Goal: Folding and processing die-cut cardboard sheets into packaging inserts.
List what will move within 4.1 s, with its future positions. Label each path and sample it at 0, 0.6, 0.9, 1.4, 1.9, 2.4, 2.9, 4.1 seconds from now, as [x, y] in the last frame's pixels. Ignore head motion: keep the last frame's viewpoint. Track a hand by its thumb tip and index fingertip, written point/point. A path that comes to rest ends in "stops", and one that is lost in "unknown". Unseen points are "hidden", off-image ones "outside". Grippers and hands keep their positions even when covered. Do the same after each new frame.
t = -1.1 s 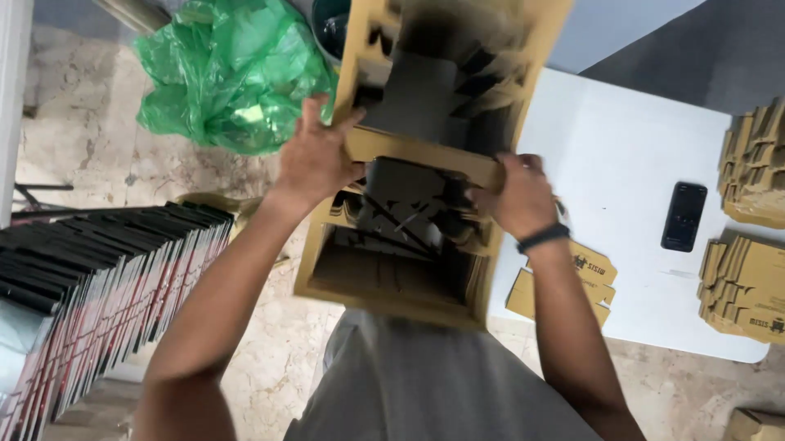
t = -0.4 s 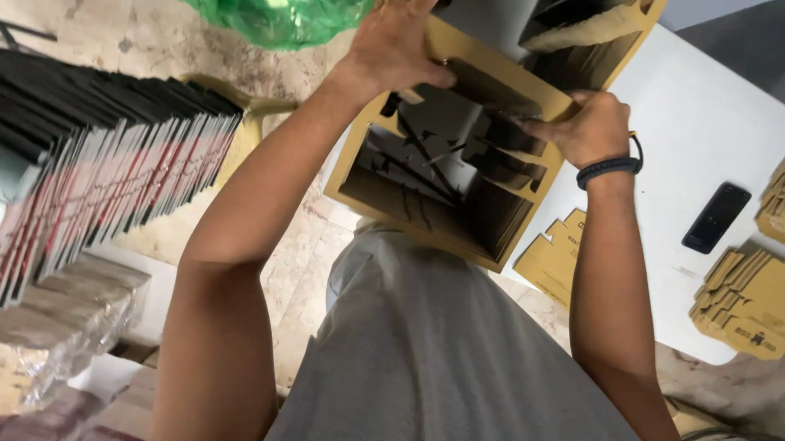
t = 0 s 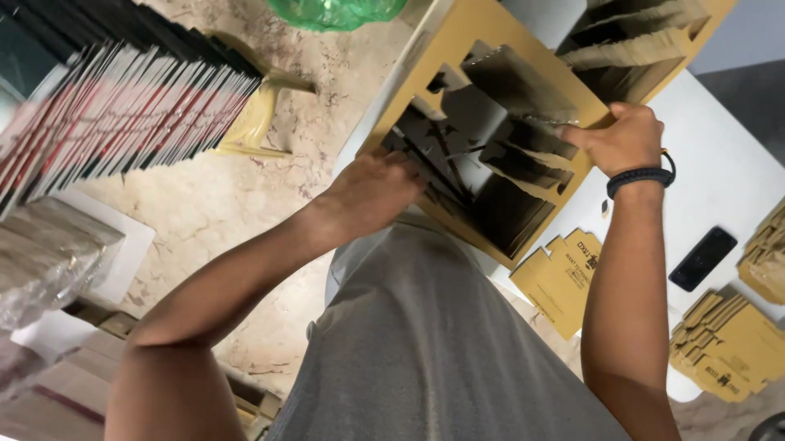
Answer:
tall stack of die-cut cardboard frames: [546, 76] [556, 57] [557, 61] [552, 80] [489, 71] stops
small stack of printed cardboard blanks: [558, 279] [558, 279] [558, 279] [558, 279] [563, 277] [538, 269] [566, 302] [726, 342]
left hand: [385, 186]/[408, 190] [428, 191]/[431, 173] [431, 215]/[442, 179] [398, 188]/[413, 187] [460, 248]/[487, 232] [521, 287]/[527, 263] [602, 308]/[561, 293] [747, 369]/outside
right hand: [555, 128]/[613, 109] [556, 125]/[620, 104] [554, 126]/[619, 105] [563, 136]/[607, 115] [587, 265]/[608, 268] [553, 312]/[555, 324] [582, 343]/[579, 328] [724, 377]/[714, 373]

